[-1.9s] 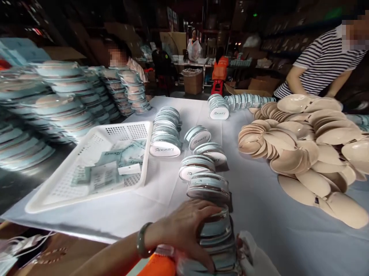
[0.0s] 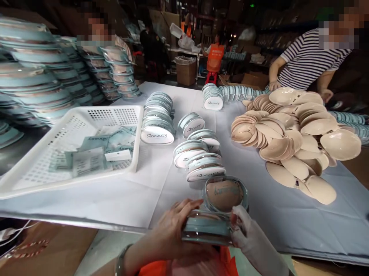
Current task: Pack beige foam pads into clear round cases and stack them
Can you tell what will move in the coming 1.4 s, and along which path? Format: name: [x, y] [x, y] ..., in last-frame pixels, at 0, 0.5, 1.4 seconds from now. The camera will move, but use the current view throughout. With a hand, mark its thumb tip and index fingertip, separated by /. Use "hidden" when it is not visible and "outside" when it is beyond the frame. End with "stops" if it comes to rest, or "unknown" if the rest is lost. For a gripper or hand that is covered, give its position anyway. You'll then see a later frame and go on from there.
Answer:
clear round case with pale blue band: [208, 228] [211, 238] [186, 204]
clear round case with beige pad inside: [225, 195] [225, 195] [204, 167]
right hand: [228, 223]/[231, 229] [222, 225]/[220, 215] [216, 171]/[208, 168]

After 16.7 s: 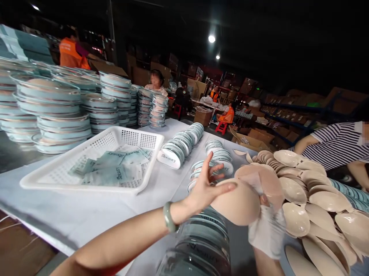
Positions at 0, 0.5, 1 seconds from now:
beige foam pad pair: [247, 195] [221, 179] [211, 193]
left hand: [234, 186]/[211, 156] [214, 145]/[212, 161] [203, 203]/[201, 182]

